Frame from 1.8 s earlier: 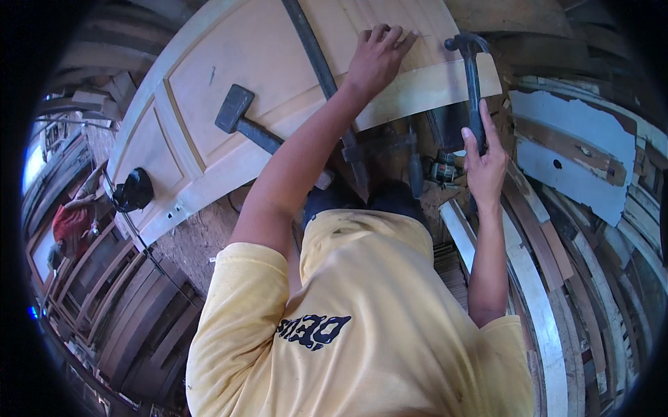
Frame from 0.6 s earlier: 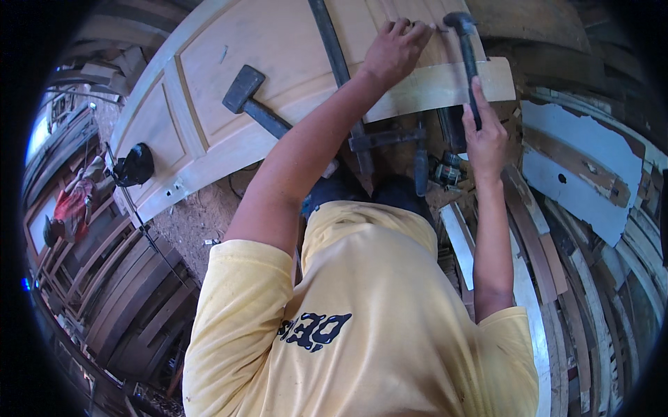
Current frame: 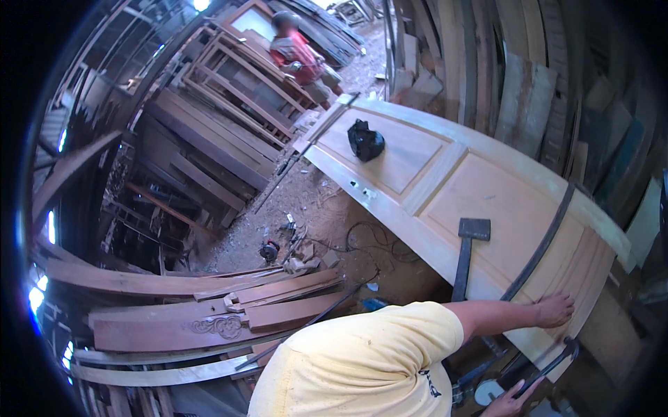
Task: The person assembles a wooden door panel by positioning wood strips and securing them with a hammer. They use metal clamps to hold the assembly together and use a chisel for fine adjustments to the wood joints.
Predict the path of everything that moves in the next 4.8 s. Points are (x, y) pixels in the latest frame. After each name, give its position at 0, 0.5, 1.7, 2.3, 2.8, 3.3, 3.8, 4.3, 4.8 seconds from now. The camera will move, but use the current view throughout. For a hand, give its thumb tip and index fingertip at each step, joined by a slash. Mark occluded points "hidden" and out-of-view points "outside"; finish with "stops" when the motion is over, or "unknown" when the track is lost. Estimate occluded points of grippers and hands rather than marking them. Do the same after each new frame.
claw hammer: (541, 375) (549, 361) (557, 342) (575, 316) (579, 344) (542, 402) (527, 411) (532, 398) (536, 368)
left hand: (561, 319)/(562, 315) (532, 267)/(533, 263) (536, 234)/(536, 232) (538, 269)/(543, 264) (539, 271)/(543, 267) (540, 293)/(541, 289) (536, 314)/(539, 310) (539, 321)/(542, 315) (540, 322)/(543, 317)
right hand: (525, 378)/(546, 376) (531, 372)/(549, 367) (537, 350)/(556, 344) (556, 321)/(568, 329) (560, 345)/(575, 347) (519, 408)/(536, 407) outside (505, 411)/(526, 405) (511, 387)/(534, 378)

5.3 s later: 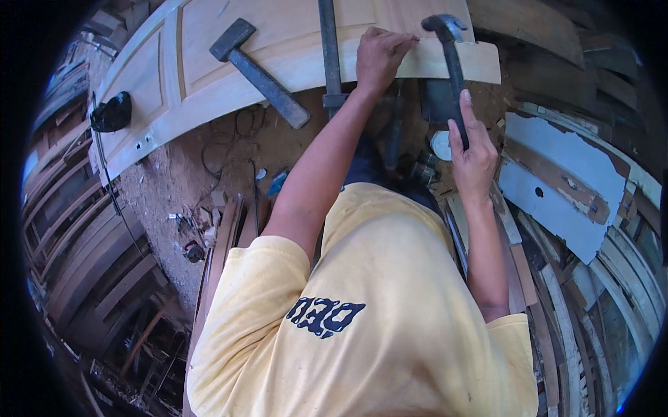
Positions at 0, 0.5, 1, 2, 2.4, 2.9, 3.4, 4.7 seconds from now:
claw hammer: (455, 73) (445, 81) (461, 68) (459, 83) (464, 78) (468, 105) (458, 95) (498, 110)
small metal nail: hidden hidden hidden hidden hidden hidden (225, 12) (464, 42)
left hand: (414, 44)/(413, 39) (413, 47)/(412, 42) (394, 48)/(400, 19) (394, 51)/(396, 18) (375, 35)/(372, 6) (236, 12)/(232, 11) (219, 14)/(216, 16) (453, 46)/(451, 40)
right hand: (450, 124)/(460, 92) (447, 125)/(457, 94) (452, 122)/(464, 92) (450, 122)/(463, 96) (450, 125)/(467, 98) (450, 141)/(470, 118) (440, 136)/(460, 111) (484, 151)/(503, 129)

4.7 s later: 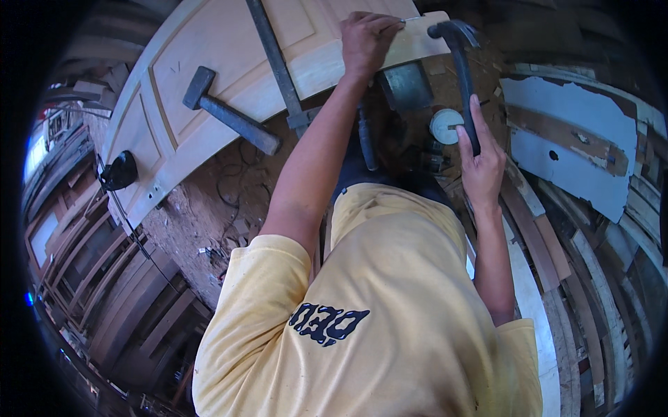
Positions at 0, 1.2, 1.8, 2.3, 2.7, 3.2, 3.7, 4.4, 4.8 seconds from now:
claw hammer: (463, 78) (437, 43) (462, 40) (472, 62) (461, 61) (433, 49) (440, 49) (471, 74) (465, 76)
small metal nail: (410, 19) hidden (402, 19) (404, 21) (406, 22) (393, 24) (395, 23) (410, 18) (412, 20)
left hand: (402, 27)/(399, 22) (387, 43)/(385, 23) (405, 36)/(388, 23) (401, 27)/(391, 21) (394, 49)/(391, 38) (393, 47)/(389, 35) (392, 49)/(388, 38) (400, 21)/(398, 19) (404, 21)/(400, 22)
right hand: (462, 128)/(474, 98) (445, 81)/(444, 49) (466, 90)/(473, 59) (471, 103)/(482, 76) (461, 102)/(470, 74) (442, 91)/(440, 56) (448, 87)/(448, 51) (469, 112)/(482, 82) (462, 113)/(476, 83)

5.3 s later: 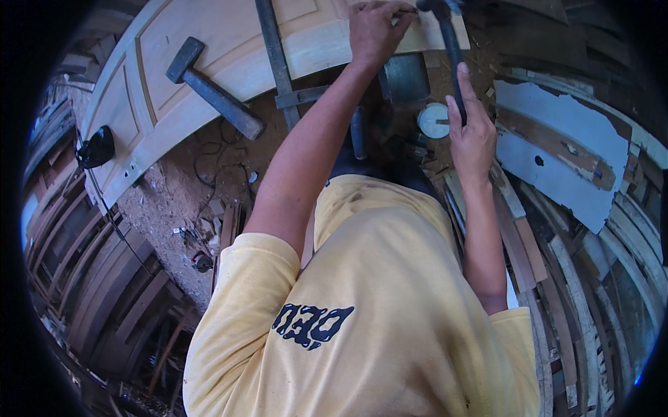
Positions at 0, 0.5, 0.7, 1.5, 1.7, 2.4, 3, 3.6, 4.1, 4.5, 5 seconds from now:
claw hammer: (454, 56) (455, 52) (465, 53) (449, 52) (474, 54) (503, 69) (463, 89) (454, 76) (432, 33) (414, 22) (404, 9)
small metal nail: (416, 11) (418, 12) (421, 10) (399, 16) (399, 16) hidden hidden hidden hidden hidden hidden
small metal nail: hidden hidden hidden hidden hidden hidden hidden (176, 44) (167, 43) (169, 53) outside
left hand: (412, 14)/(411, 11) (411, 15)/(409, 9) (400, 19)/outside (376, 4)/outside outside outside (349, 32)/(347, 17) (180, 43)/(173, 47) (161, 48)/(165, 44) (166, 56)/(167, 57) outside
right hand: (451, 99)/(466, 68) (453, 96)/(464, 63) (453, 94)/(464, 63) (448, 95)/(460, 62) (462, 97)/(482, 67) (473, 99)/(501, 76) (452, 121)/(469, 101) (434, 99)/(448, 96) (411, 54)/(424, 51) (397, 47)/(409, 41) (383, 45)/(396, 37)

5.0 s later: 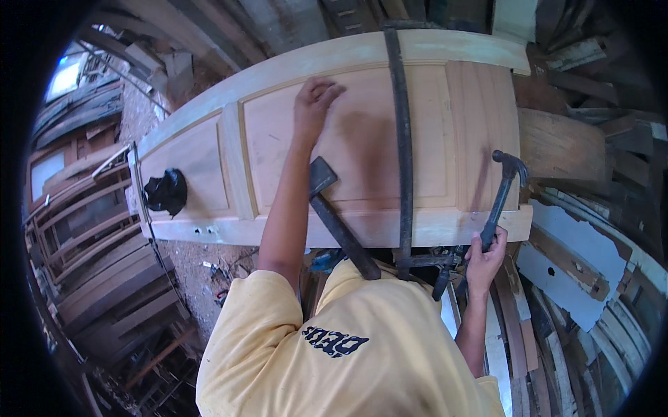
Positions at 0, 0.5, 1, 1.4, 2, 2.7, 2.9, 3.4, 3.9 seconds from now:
claw hammer: (499, 203) (491, 203) (475, 170) (475, 172) (477, 209) (496, 197) (504, 168) (488, 81) (487, 78)
small metal nail: (342, 88) (302, 118) (273, 144) (247, 151) (329, 99) (456, 48) stops
left hand: (335, 88)/(334, 84) (345, 95)/(341, 93) (274, 143)/(272, 145) (250, 152)/(248, 153) (298, 109)/(292, 107) (456, 50)/(452, 46) stops
right hand: (476, 232)/(486, 227) (472, 226)/(481, 218) (462, 197)/(471, 188) (462, 203)/(470, 192) (459, 241)/(470, 232) (474, 225)/(485, 218) (484, 200)/(495, 193) (484, 115)/(498, 84) (480, 115)/(491, 82)

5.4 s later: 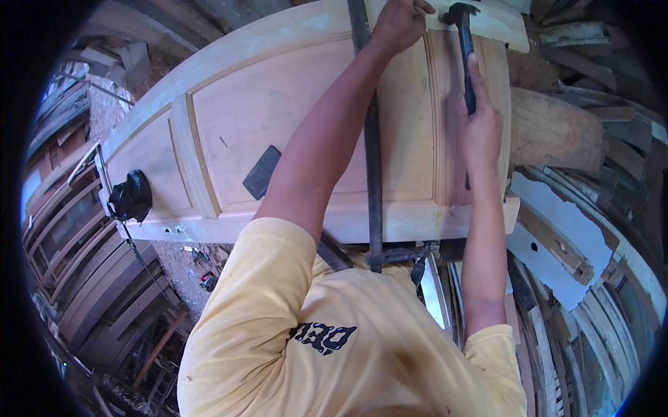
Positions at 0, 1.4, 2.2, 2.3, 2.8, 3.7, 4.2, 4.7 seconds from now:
claw hammer: (468, 60) (478, 52) (416, 159) (408, 155) (394, 160) (487, 154) (523, 168) (525, 143)
black plastic bag: (130, 197) (130, 197) (130, 197) (131, 197) (147, 185) (129, 198) stops
left hand: (414, 8)/outside (232, 254)/(220, 247) (110, 199)/(114, 197) (118, 199)/(122, 197) (146, 177)/(147, 173) (128, 215)/(128, 217) (302, 91)/(308, 80) (467, 20)/(461, 12)
right hand: (464, 97)/(479, 57) (457, 68)/(488, 33) (394, 162)/(432, 133) (386, 164)/(425, 135) (365, 187)/(419, 157) (457, 173)/(496, 146) (496, 192)/(522, 170) (504, 171)/(523, 150)

